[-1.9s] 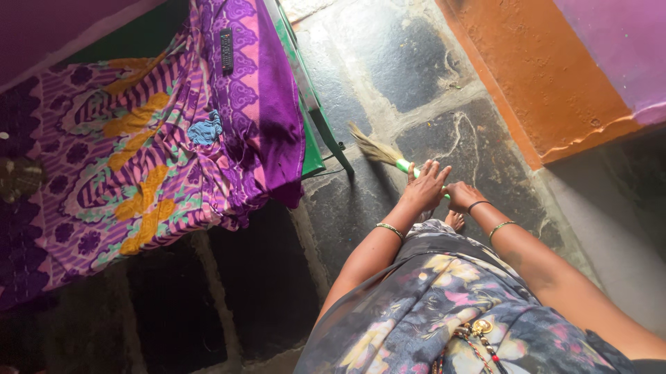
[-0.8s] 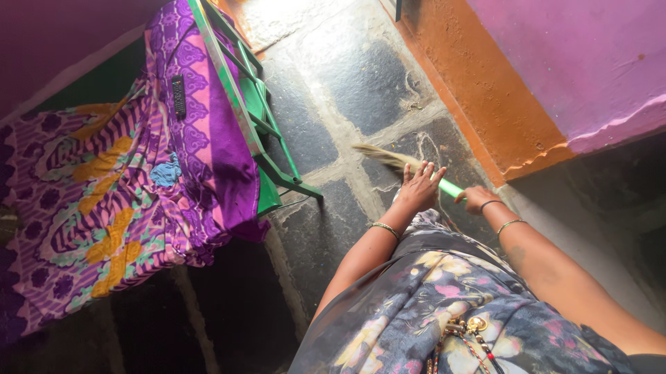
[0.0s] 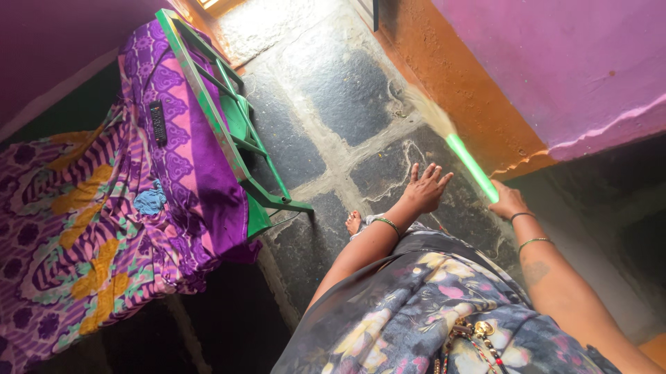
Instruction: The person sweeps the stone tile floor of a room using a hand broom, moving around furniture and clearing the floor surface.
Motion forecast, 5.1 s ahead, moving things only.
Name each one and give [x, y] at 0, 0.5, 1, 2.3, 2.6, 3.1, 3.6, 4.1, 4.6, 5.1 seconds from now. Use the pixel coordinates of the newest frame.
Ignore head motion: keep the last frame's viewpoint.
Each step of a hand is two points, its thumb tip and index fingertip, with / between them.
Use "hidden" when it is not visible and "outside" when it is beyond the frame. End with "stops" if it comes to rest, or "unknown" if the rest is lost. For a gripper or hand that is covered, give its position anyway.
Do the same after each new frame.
grass hand broom with green handle: [454, 142] [428, 146] [434, 154] [378, 137] [356, 114] [321, 134] [339, 71] [303, 85] [336, 39] [284, 40]
left hand: [433, 194]/[450, 172] [404, 184]/[420, 162] [405, 175]/[423, 155] [374, 164]/[387, 142] [363, 161]/[373, 140] [341, 150]/[353, 129] [330, 110]/[340, 90] [330, 84]/[335, 62] [323, 74]/[331, 53] [313, 43]/[315, 21]
right hand: [487, 206]/[487, 176] [451, 195]/[450, 179] [448, 201]/[452, 184] [408, 184]/[394, 174] [382, 166]/[375, 153] [358, 158]/[361, 154] [360, 109]/[352, 104] [353, 98]/[346, 101] [363, 75]/[354, 75] [333, 63]/[322, 61]

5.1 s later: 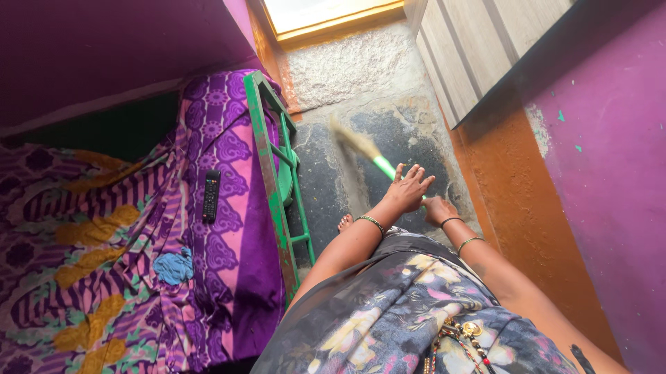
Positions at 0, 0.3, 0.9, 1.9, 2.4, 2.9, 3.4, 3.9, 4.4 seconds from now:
grass hand broom with green handle: [381, 163] [380, 162] [379, 123] [365, 102] [365, 88] [388, 37] [350, 61] [370, 8] [335, 26]
left hand: [422, 200]/[432, 176] [404, 180]/[420, 160] [400, 168]/[407, 149] [369, 149]/[384, 128] [367, 106]/[378, 85] [378, 79]/[388, 59] [379, 66]/[384, 43] [359, 41]/[373, 21] [347, 29]/[359, 8]
right hand: [430, 213]/[416, 202] [428, 212]/[412, 205] [406, 183]/[399, 172] [386, 158]/[382, 148] [402, 127]/[393, 122] [395, 84]/[392, 73] [404, 87]/[387, 87] [378, 59]/[379, 53] [375, 60]/[361, 60]

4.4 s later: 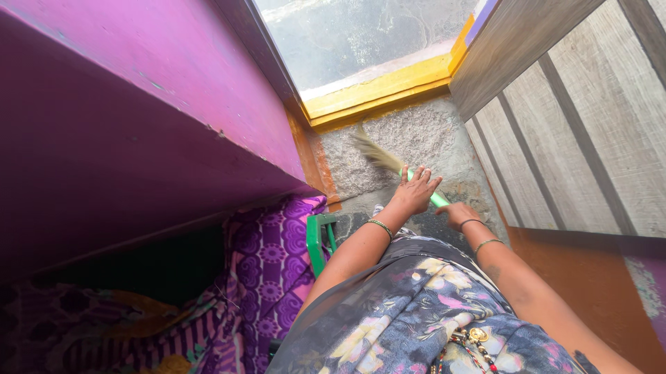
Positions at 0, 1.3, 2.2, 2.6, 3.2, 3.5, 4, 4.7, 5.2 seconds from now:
grass hand broom with green handle: [402, 171] [417, 145] [442, 126] [414, 124] [441, 129] [477, 131] [470, 149] [471, 205] [477, 231]
left hand: [428, 201]/[440, 176] [412, 170]/[426, 148] [443, 157]/[455, 132] [444, 151]/[460, 128] [445, 159]/[461, 139] [459, 159]/[477, 140] [453, 179]/[473, 162] [447, 242]/[472, 230] [456, 273]/[485, 262]
right hand: [455, 220]/[434, 213] [455, 193]/[439, 181] [485, 170]/[466, 159] [469, 161]/[454, 148] [483, 173]/[464, 164] [484, 170]/[478, 162] [467, 177]/[465, 172] [457, 237]/[456, 231] [459, 270]/[458, 263]

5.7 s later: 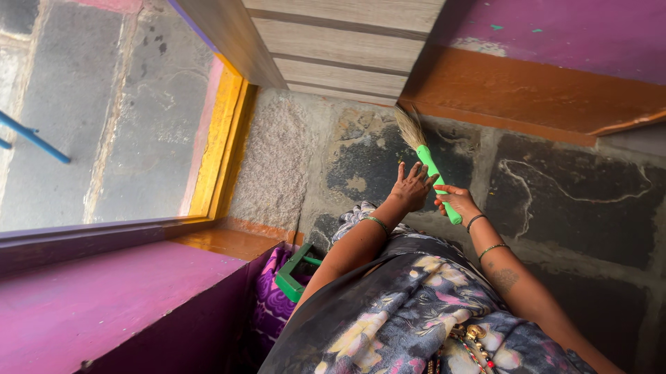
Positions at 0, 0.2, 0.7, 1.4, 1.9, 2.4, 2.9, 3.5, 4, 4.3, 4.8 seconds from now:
grass hand broom with green handle: [426, 158] [437, 159] [458, 172] [479, 175] [478, 169] [485, 163] [458, 164] [540, 164] [501, 194] [528, 182] [503, 207]
left hand: [424, 195]/[437, 173] [443, 201]/[457, 179] [460, 210]/[477, 186] [506, 218]/[519, 194] [514, 215]/[525, 189] [499, 205]/[516, 183] [494, 201]/[502, 172] [562, 207]/[565, 179] [554, 231]/[549, 204] [557, 238]/[550, 212] [581, 250]/[569, 215]
right hand: [437, 194]/[433, 187] [446, 196]/[444, 190] [468, 213]/[463, 204] [504, 224]/[497, 215] [516, 220]/[512, 216] [517, 212]/[507, 203] [503, 202]/[496, 196] [582, 196]/[563, 187] [548, 222]/[536, 214] [556, 218]/[542, 213] [547, 229]/[553, 230]

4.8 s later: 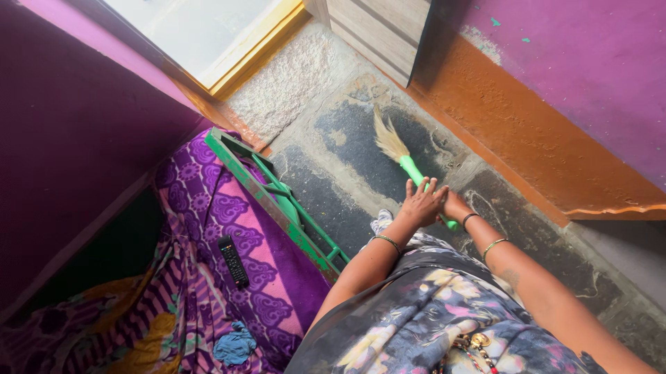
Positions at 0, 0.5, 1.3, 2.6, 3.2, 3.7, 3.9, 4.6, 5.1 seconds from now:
grass hand broom with green handle: [408, 165] [435, 165] [477, 193] [468, 251] [539, 288] [550, 320] [599, 312] [606, 345] [628, 332]
left hand: [439, 221]/[446, 187] [450, 203]/[450, 178] [498, 244]/[500, 217] [526, 301]/[520, 272] [575, 362]/[575, 331] [605, 367]/[611, 338] outside/[625, 345] outside outside
right hand: [431, 203]/[437, 208] [456, 217]/[447, 205] [511, 239]/[499, 231] [538, 295]/[514, 287] [606, 347]/[574, 330] [638, 369]/[606, 360] [659, 366]/[628, 353] outside outside

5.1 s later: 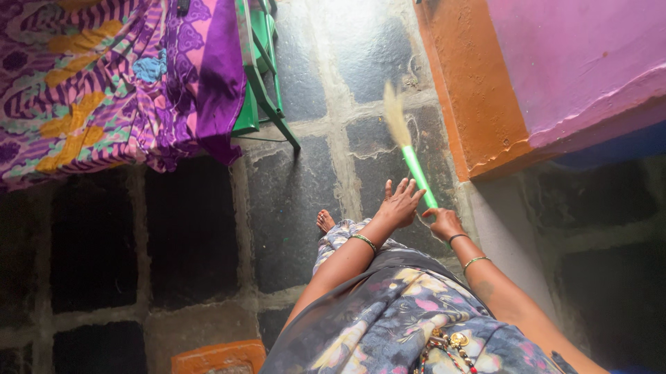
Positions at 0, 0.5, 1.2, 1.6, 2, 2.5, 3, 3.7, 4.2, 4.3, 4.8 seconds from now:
grass hand broom with green handle: [409, 155] [397, 185] [355, 200] [383, 223] [336, 248] [365, 295] [379, 297] [413, 330] outside outside outside
left hand: [412, 212]/[424, 189] [395, 219]/[406, 195] [382, 244]/[390, 217] [358, 270]/[365, 244] [358, 313]/[366, 286] [357, 323]/[365, 301] [407, 369]/[409, 342] outside outside outside outside
right hand: [433, 227]/[423, 214] [434, 237]/[418, 229] [414, 249]/[397, 244] [416, 275]/[401, 266] [388, 311]/[373, 302] [419, 344]/[408, 339] [439, 363]/[423, 344] outside/[447, 369] outside outside outside

